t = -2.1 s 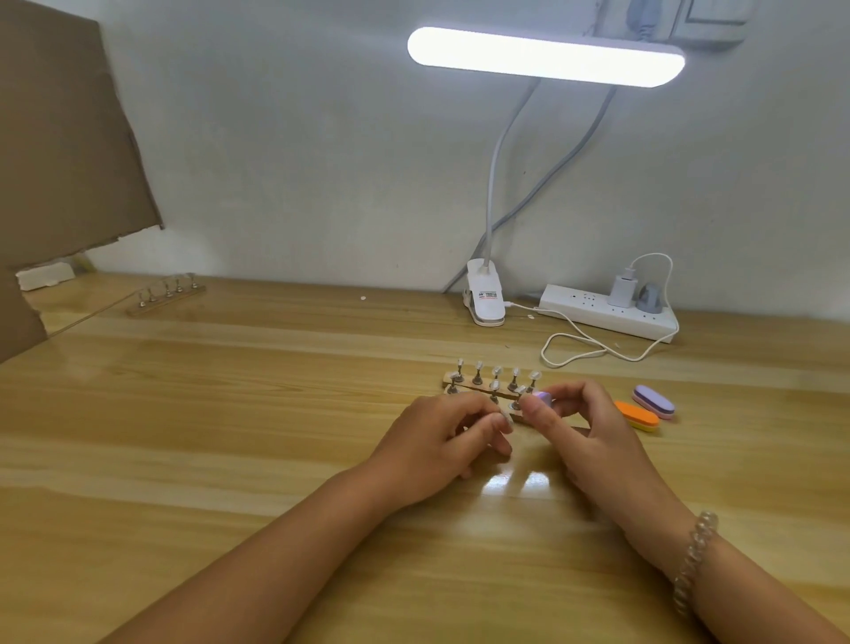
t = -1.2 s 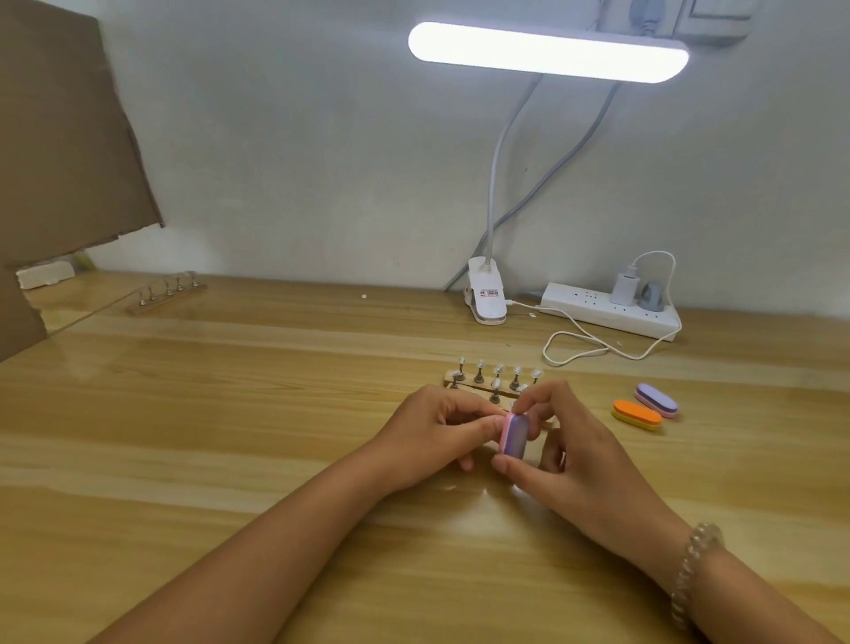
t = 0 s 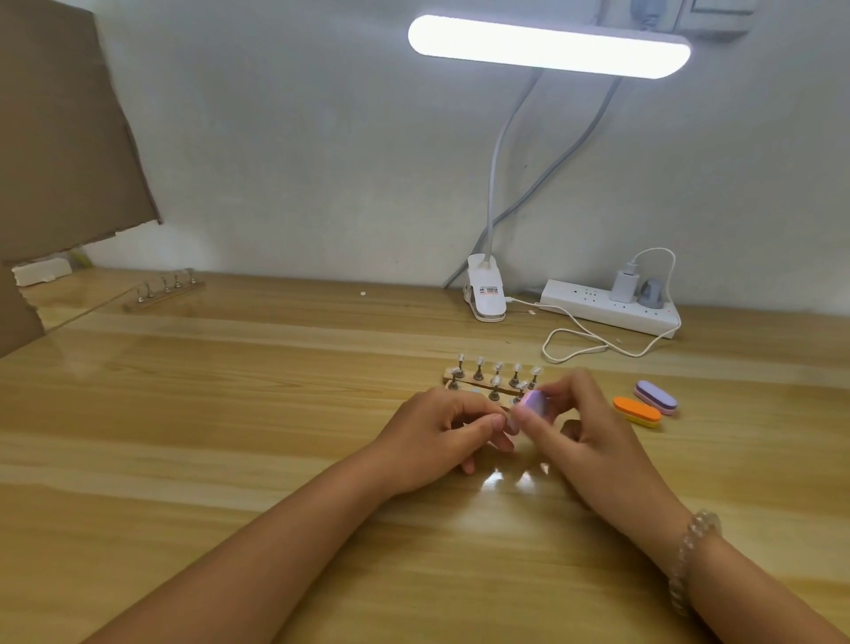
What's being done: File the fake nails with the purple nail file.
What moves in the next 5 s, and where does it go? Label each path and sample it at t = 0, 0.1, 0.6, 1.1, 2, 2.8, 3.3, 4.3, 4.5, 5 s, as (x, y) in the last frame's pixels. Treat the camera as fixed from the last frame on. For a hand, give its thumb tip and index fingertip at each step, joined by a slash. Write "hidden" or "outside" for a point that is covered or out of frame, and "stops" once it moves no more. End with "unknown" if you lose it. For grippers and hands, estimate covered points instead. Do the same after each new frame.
purple nail file block: (531, 404) (528, 406) (514, 418) (512, 412) (528, 416) (520, 416) (515, 415) (565, 439) stops
left hand: (497, 418)/(516, 430) (495, 413)/(513, 428) (494, 413)/(507, 433) (490, 406)/(495, 415) (508, 429)/(518, 429) (512, 424)/(522, 428) (501, 427)/(514, 427) (498, 417)/(506, 419) (488, 402)/(483, 398) (470, 408)/(466, 390)
right hand: (517, 413)/(532, 403) (546, 390)/(549, 390) (503, 431)/(518, 417) (501, 430)/(513, 406) (510, 424)/(529, 417) (540, 390)/(546, 390) (497, 434)/(517, 403) (512, 433)/(508, 411) (516, 428)/(517, 408) (518, 427)/(524, 409)

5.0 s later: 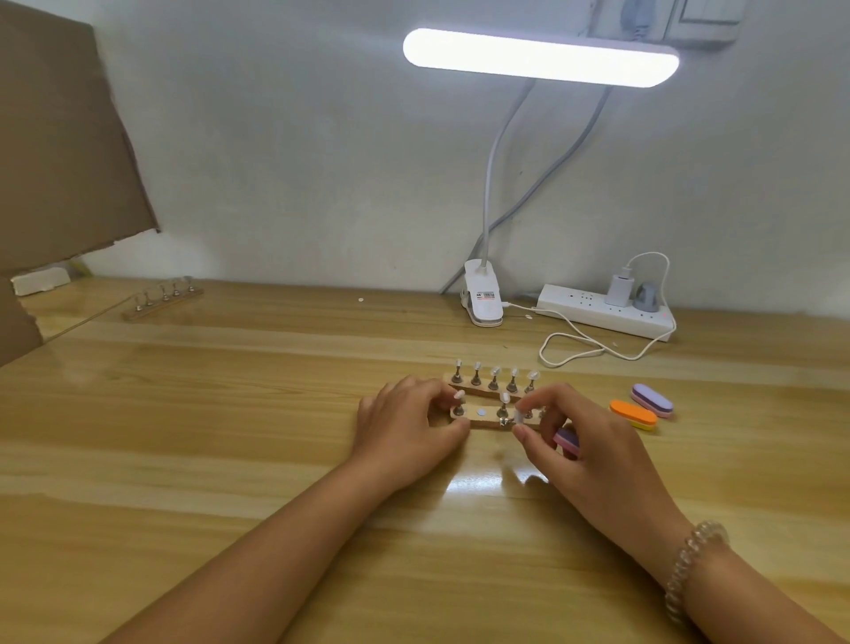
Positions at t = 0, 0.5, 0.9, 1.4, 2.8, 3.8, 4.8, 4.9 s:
purple nail file block: (567, 441) (562, 444) (563, 442) (563, 444) (537, 421) (512, 432) (518, 416) (515, 417)
fake nail on metal peg: (511, 420) (509, 427) (501, 422) (481, 404) (469, 388) stops
fake nail on metal peg: (503, 405) (529, 427) (525, 424) (516, 427) (501, 424) (463, 435) hidden hidden
wooden nail holder strip: (501, 417) (521, 433) (518, 429) (502, 415) (493, 404) stops
left hand: (468, 413)/(463, 395) (498, 444)/(490, 421) (489, 439)/(483, 417) (469, 417)/(465, 406) (495, 435)/(510, 431) (494, 440)/(512, 436) (504, 431)/(514, 438) (504, 434)/(513, 442)
right hand: (515, 432)/(520, 414) (511, 440)/(511, 417) (515, 439)/(514, 400) (516, 436)/(513, 415) (510, 443)/(532, 396) (499, 453)/(502, 414) (509, 423)/(518, 404) (509, 420)/(518, 409)

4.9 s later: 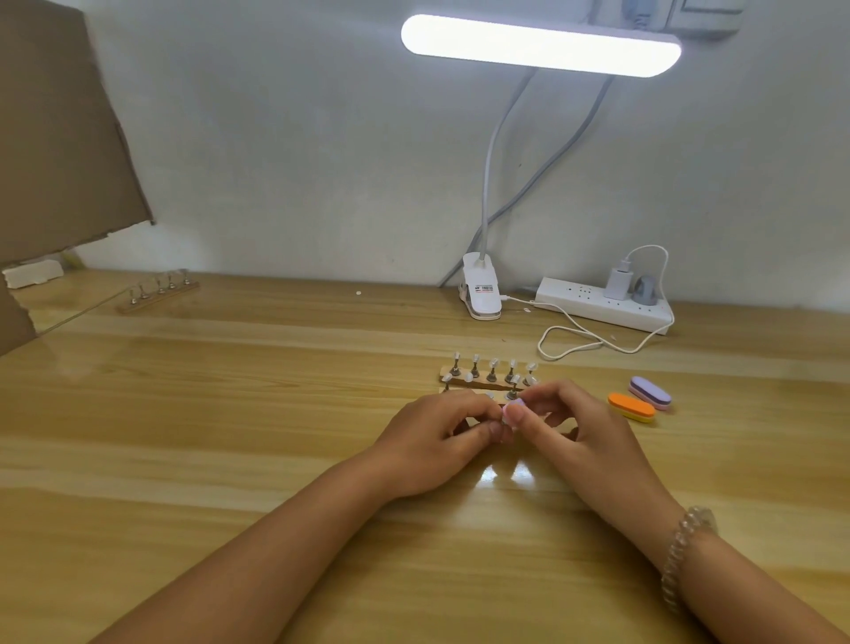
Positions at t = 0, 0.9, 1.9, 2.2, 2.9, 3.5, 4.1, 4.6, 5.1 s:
fake nail on metal peg: hidden hidden (506, 421) (462, 426) (461, 425) hidden hidden (498, 417) (469, 416)
right hand: (508, 412)/(517, 401) (502, 415)/(522, 404) (512, 413)/(534, 397) (502, 429)/(520, 409) (494, 438)/(521, 416) (505, 420)/(528, 403) (496, 432)/(520, 411) (511, 414)/(532, 394) (507, 416)/(527, 399)

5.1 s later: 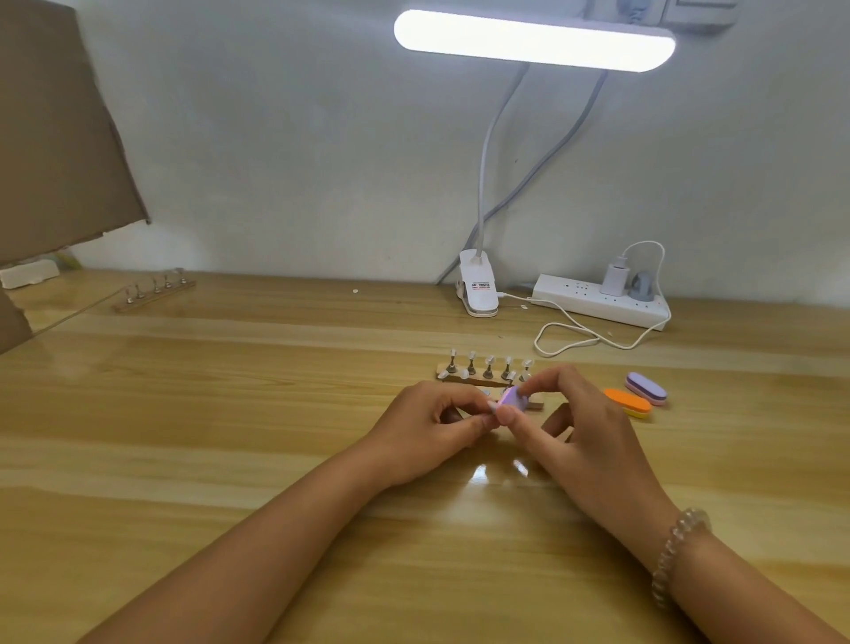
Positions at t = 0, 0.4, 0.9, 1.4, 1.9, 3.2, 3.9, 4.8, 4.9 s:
purple nail file block: (513, 400) (517, 403) (510, 401) (514, 398) (512, 402) (515, 407) (514, 414) (508, 408) (501, 416)
fake nail on metal peg: (465, 413) (475, 411) (487, 408) (482, 410) (493, 412) (493, 413) (493, 413) (498, 418) (499, 419)
right hand: (503, 412)/(523, 396) (500, 416)/(521, 401) (500, 424)/(517, 387) (507, 420)/(517, 380) (507, 424)/(512, 381) (500, 427)/(515, 393) (498, 427)/(526, 399) (497, 423)/(513, 395) (488, 434)/(504, 402)

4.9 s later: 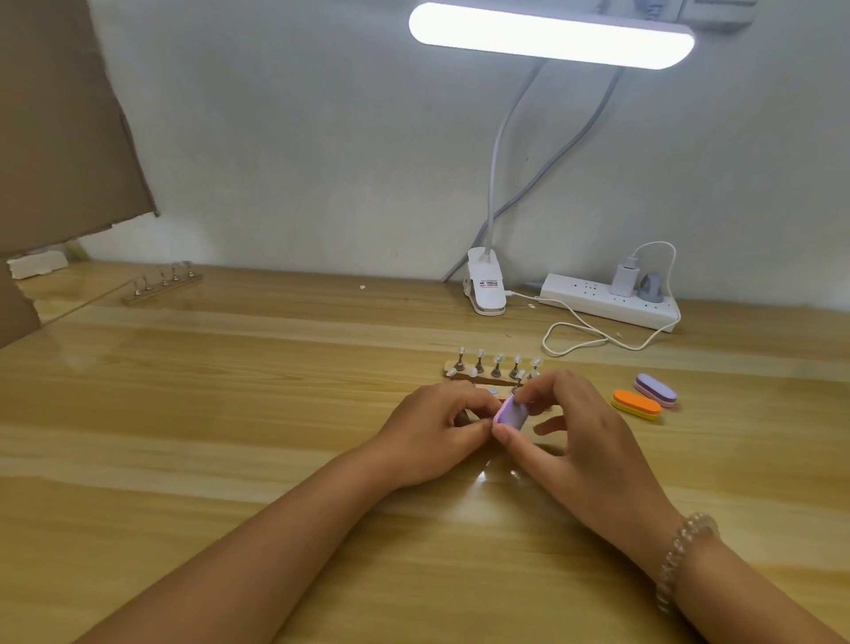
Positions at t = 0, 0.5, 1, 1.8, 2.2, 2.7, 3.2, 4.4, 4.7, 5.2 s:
purple nail file block: (510, 414) (528, 402) (516, 407) (524, 401) (521, 404) (518, 407) (538, 394) (511, 414) (533, 395) (531, 393)
fake nail on metal peg: (507, 417) (510, 420) (469, 412) hidden hidden hidden (502, 404) stops
right hand: (497, 432)/(514, 401) (509, 407)/(538, 375) (501, 422)/(531, 376) (508, 414)/(532, 382) (505, 419)/(526, 395) (501, 423)/(529, 399) (519, 404)/(550, 383) (498, 433)/(512, 403) (518, 407)/(537, 380) (520, 397)/(538, 381)

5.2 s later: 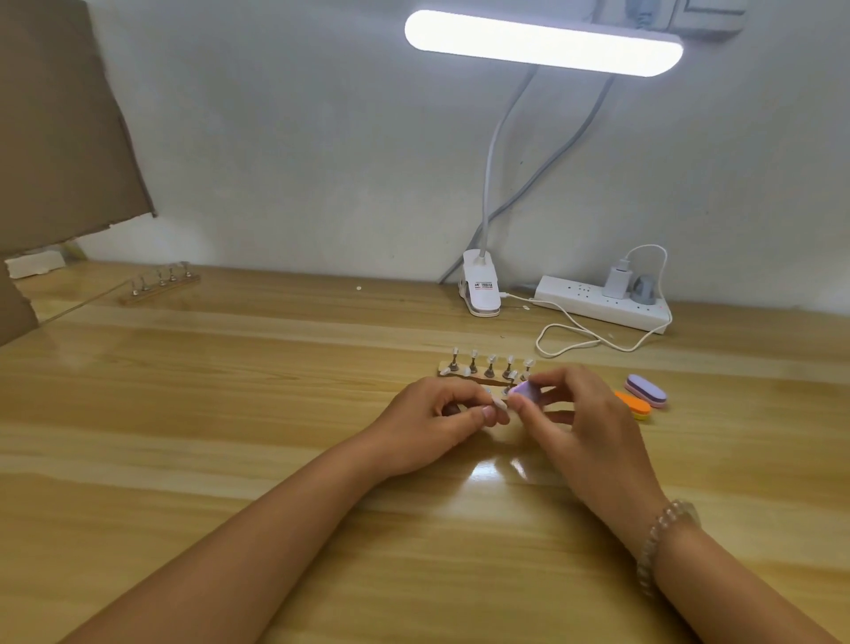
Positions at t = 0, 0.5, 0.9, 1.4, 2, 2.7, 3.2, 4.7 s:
purple nail file block: (523, 393) (516, 408) (519, 404) (509, 412) (505, 406) stops
fake nail on metal peg: (497, 404) (454, 414) (456, 418) (462, 420) hidden hidden hidden (456, 411)
left hand: (492, 412)/(509, 419) (500, 425)/(502, 425) (501, 432)/(505, 430) (502, 425)/(508, 427) (489, 408)/(499, 421) (497, 414)/(506, 430) (498, 413)/(499, 434) (493, 412)/(508, 413)
right hand: (512, 397)/(530, 381) (499, 416)/(518, 400) (505, 416)/(522, 395) (496, 421)/(503, 403) (498, 421)/(498, 392) (490, 422)/(502, 393) (495, 415)/(512, 393) (496, 414)/(508, 387)

